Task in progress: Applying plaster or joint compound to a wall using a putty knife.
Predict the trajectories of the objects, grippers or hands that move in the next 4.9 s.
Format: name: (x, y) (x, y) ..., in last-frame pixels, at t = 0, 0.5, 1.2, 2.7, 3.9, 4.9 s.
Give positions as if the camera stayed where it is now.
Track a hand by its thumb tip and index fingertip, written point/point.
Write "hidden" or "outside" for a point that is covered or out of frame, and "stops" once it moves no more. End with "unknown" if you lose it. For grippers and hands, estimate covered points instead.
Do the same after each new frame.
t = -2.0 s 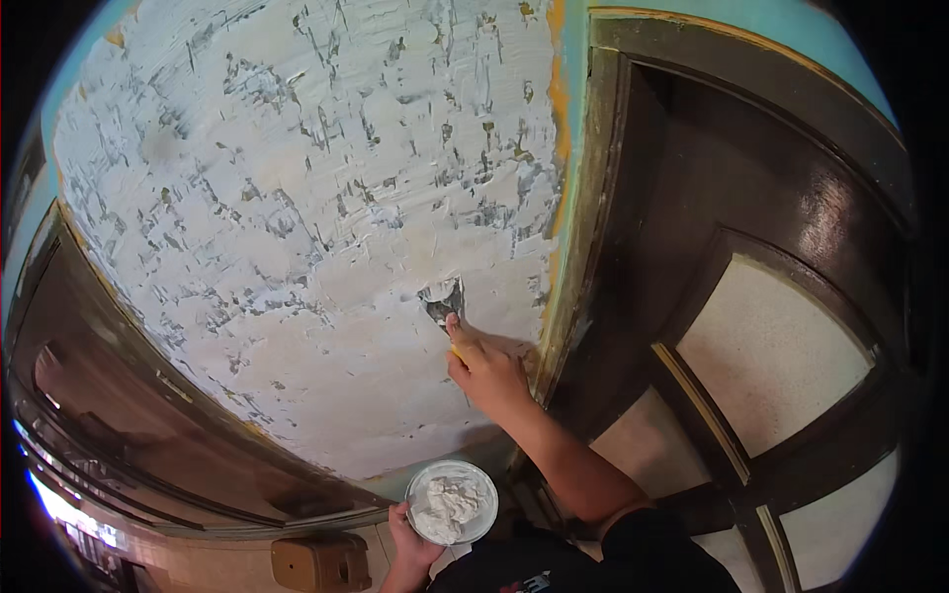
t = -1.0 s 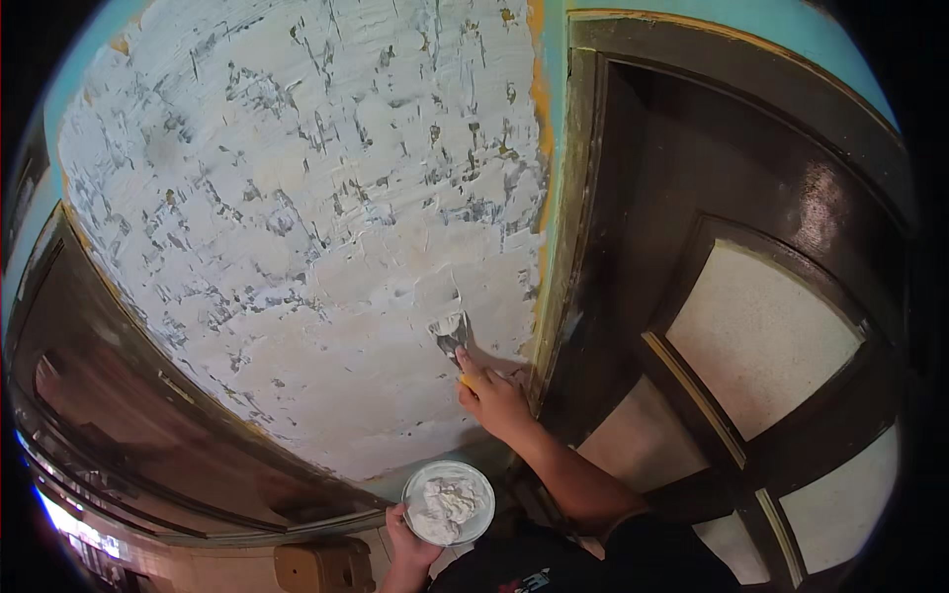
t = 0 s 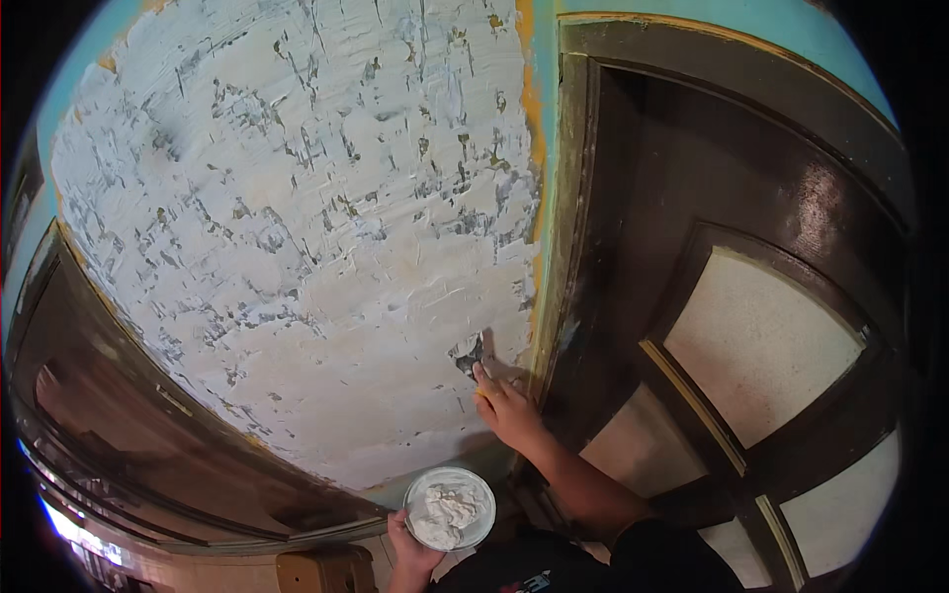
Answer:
putty knife with yellow handle: (473, 368) (471, 333) (491, 337) (502, 413) (506, 424) (469, 467)
clear plastic cup of white plaster: (449, 508) (450, 503) (456, 510) (440, 502) (397, 468) (438, 480)
left hand: (402, 509)/(437, 485) (404, 503)/(439, 481) (409, 510)/(443, 486) (392, 499)/(427, 478) (353, 481)/(380, 452) (389, 484)/(421, 463)
right hand: (476, 395)/(473, 360) (478, 372)/(476, 335) (495, 369)/(495, 336) (513, 427)/(513, 395) (527, 440)/(514, 428) (492, 466)/(479, 459)

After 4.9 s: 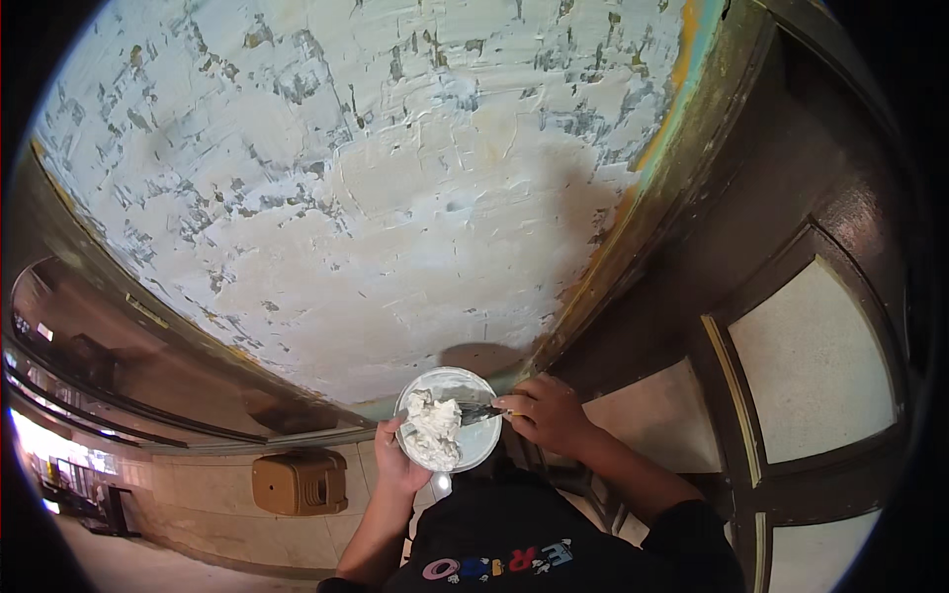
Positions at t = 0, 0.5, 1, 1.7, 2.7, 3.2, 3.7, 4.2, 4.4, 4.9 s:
putty knife with yellow handle: (486, 411) (493, 395) (483, 367) (484, 397) (465, 386) (470, 394) (493, 407) (499, 420) (500, 412) (526, 377)
clear plastic cup of white plaster: (448, 420) (446, 414) (439, 415) (428, 416) (432, 412) (462, 440) (449, 421) (453, 414) (454, 405) (465, 402)
left hand: (392, 417)/(431, 396) (391, 414)/(427, 391) (385, 418)/(420, 393) (379, 433)/(410, 399) (386, 434)/(412, 399) (412, 426)/(451, 416) (396, 414)/(434, 397) (400, 412)/(434, 391) (403, 406)/(434, 383) (413, 403)/(444, 378)
right hand: (511, 413)/(499, 405) (523, 401)/(515, 396) (523, 371)/(506, 363) (525, 394)/(521, 391) (493, 400)/(478, 386) (496, 388)/(480, 391) (519, 404)/(512, 389) (504, 431)/(503, 418) (517, 412)/(506, 415) (548, 376)/(522, 401)

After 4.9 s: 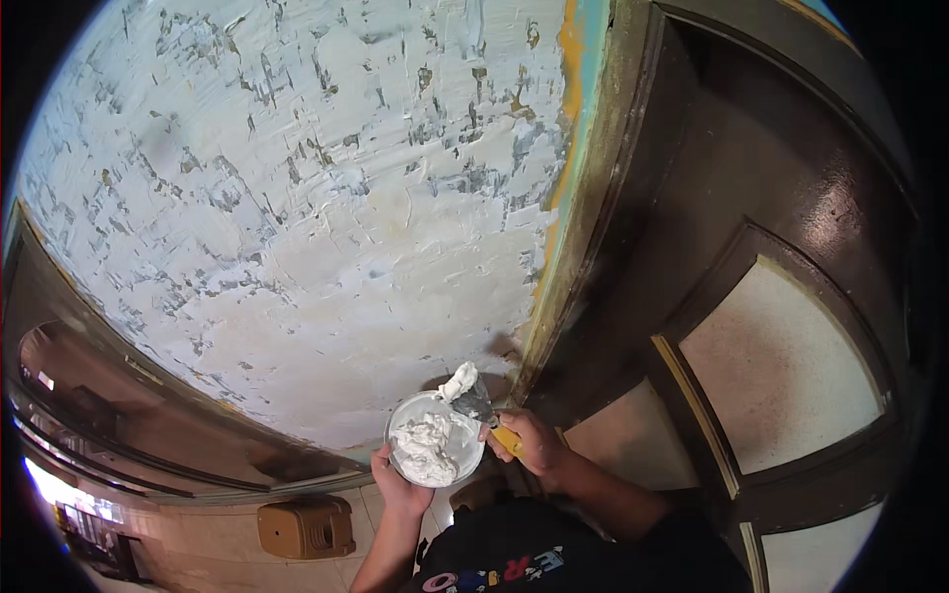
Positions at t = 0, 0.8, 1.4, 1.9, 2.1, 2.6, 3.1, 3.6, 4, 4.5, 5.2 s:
putty knife with yellow handle: (483, 414) (469, 395) (460, 396) (450, 399) (442, 416) (432, 420) (431, 422) (440, 438) (441, 438) (470, 382) (464, 352)
clear plastic cup of white plaster: (434, 440) (409, 439) (401, 444) (395, 447) (392, 447) (396, 457) (414, 460) (417, 458) stops
left hand: (385, 444)/(413, 419) (358, 449)/(386, 421) (349, 456)/(378, 427) (344, 459)/(374, 429) (342, 461)/(371, 432) (354, 478)/(364, 441) (371, 475)/(386, 438) (370, 465)/(389, 438) (372, 461)/(397, 439) stops
right hand: (504, 411)/(483, 436) (502, 410)/(487, 396) (489, 410)/(480, 391) (486, 408)/(474, 393) (482, 414)/(469, 401) (478, 416)/(460, 411) (463, 427)/(445, 418) (451, 456)/(454, 444) (443, 454)/(455, 441) (472, 393)/(455, 383) (478, 365)/(472, 375)

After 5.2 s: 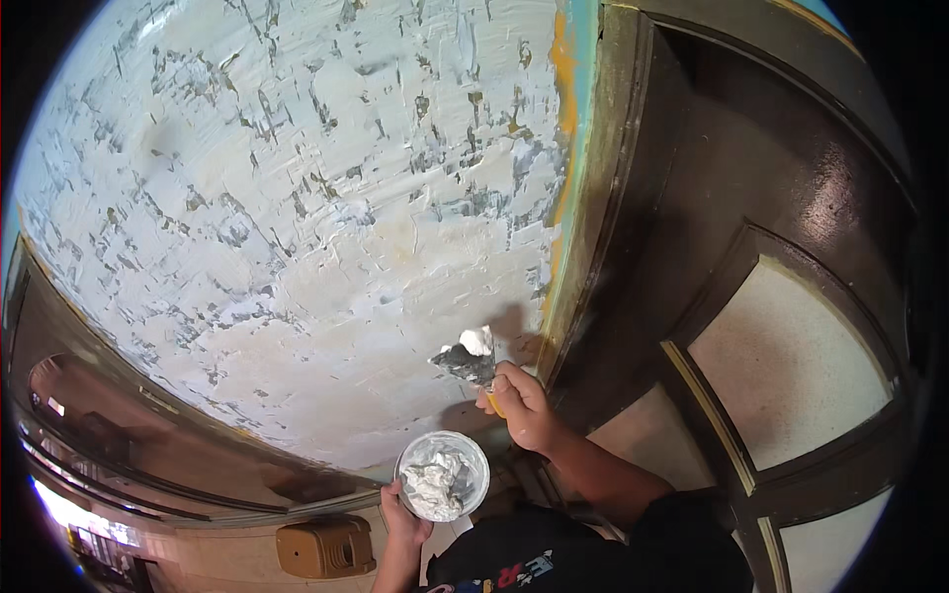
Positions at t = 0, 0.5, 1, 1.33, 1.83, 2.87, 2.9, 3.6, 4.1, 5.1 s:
putty knife with yellow handle: (477, 371) (480, 373) (462, 408) (458, 397) (440, 403) (434, 443) (434, 443) (438, 446) (512, 378) (549, 276)
clear plastic cup of white plaster: (442, 476) (436, 472) (419, 454) (415, 462) (410, 468) (406, 478) (406, 478) (429, 480) (434, 481) (437, 483)
left hand: (395, 480)/(419, 460) (386, 476)/(416, 454) (366, 464)/(393, 438) (364, 472)/(391, 445) (358, 480)/(386, 450) (366, 502)/(369, 462) (366, 502)/(370, 462) (381, 494)/(393, 459) (389, 492)/(405, 462) (387, 490)/(411, 469)
right hand: (492, 383)/(487, 393) (497, 396)/(500, 375) (498, 414)/(469, 402) (499, 402)/(466, 391) (486, 399)/(448, 394) (470, 433)/(445, 425) (470, 434)/(444, 426) (465, 446)/(441, 445) (515, 380)/(512, 361) (544, 298)/(525, 287)

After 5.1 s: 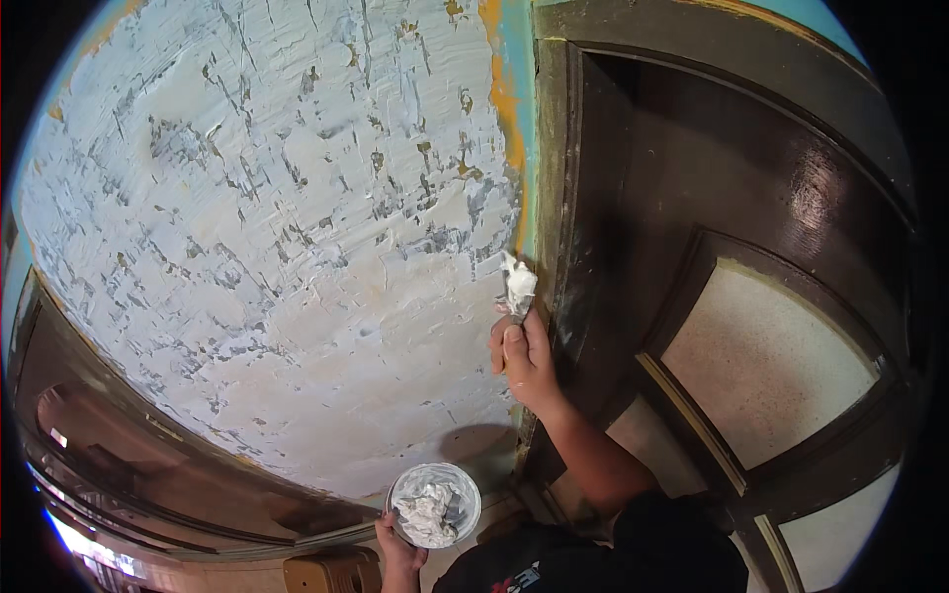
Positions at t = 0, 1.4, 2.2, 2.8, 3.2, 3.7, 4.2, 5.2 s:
putty knife with yellow handle: (517, 301) (463, 397) (405, 438) (420, 483) (445, 484) (470, 418) (495, 274) (475, 286)
clear plastic cup of white plaster: (433, 506) (414, 467) (395, 474) (390, 482) (399, 486) (411, 489) (430, 498) (439, 493)
left hand: (384, 514)/(408, 493) (362, 481)/(390, 451) (345, 485)/(369, 462) (344, 487)/(364, 467) (356, 493)/(377, 474) (366, 495)/(390, 473) (387, 500)/(411, 481) (395, 496)/(418, 478)
right hand: (513, 322)/(497, 313) (503, 409)/(468, 392) (437, 430)/(423, 429) (444, 462)/(447, 465) (453, 481)/(459, 488) (478, 433)/(468, 444) (505, 315)/(507, 274) (490, 330)/(487, 291)

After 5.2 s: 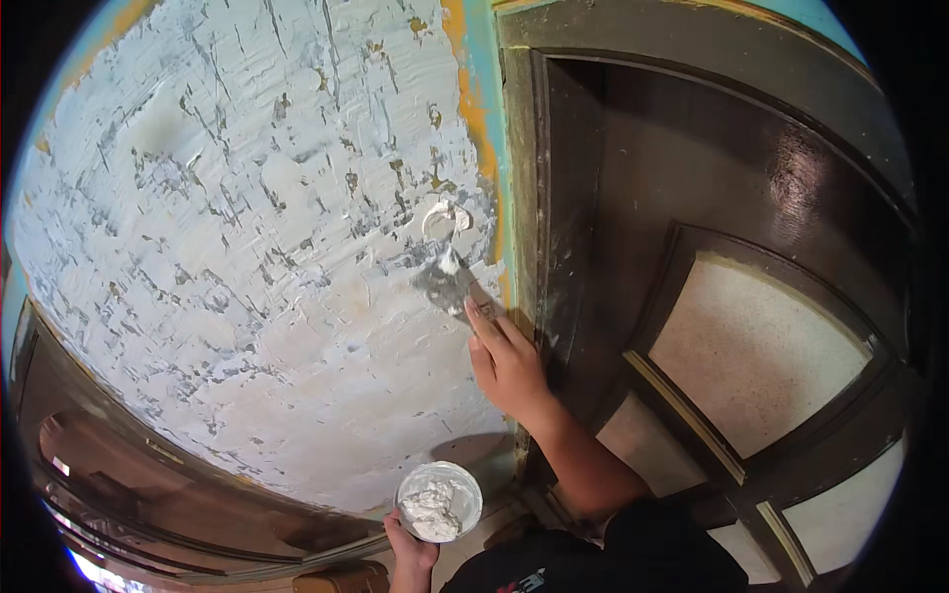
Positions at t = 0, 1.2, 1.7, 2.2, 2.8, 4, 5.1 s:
putty knife with yellow handle: (458, 296) (472, 299) (463, 234) (464, 259) (483, 416) (454, 232) (461, 227)
clear plastic cup of white plaster: (439, 503) (438, 512) (437, 513) (440, 505) (421, 485) (424, 503) (433, 506)
left hand: (396, 508)/(417, 488) (396, 518)/(419, 496) (396, 519)/(418, 497) (399, 509)/(422, 488) (377, 497)/(400, 472) (383, 514)/(401, 488) (396, 515)/(414, 493)
right hand: (475, 339)/(470, 301) (482, 340)/(485, 298) (479, 293)/(469, 244) (471, 319)/(463, 261) (506, 434)/(481, 404) (465, 299)/(457, 241) (480, 280)/(472, 229)

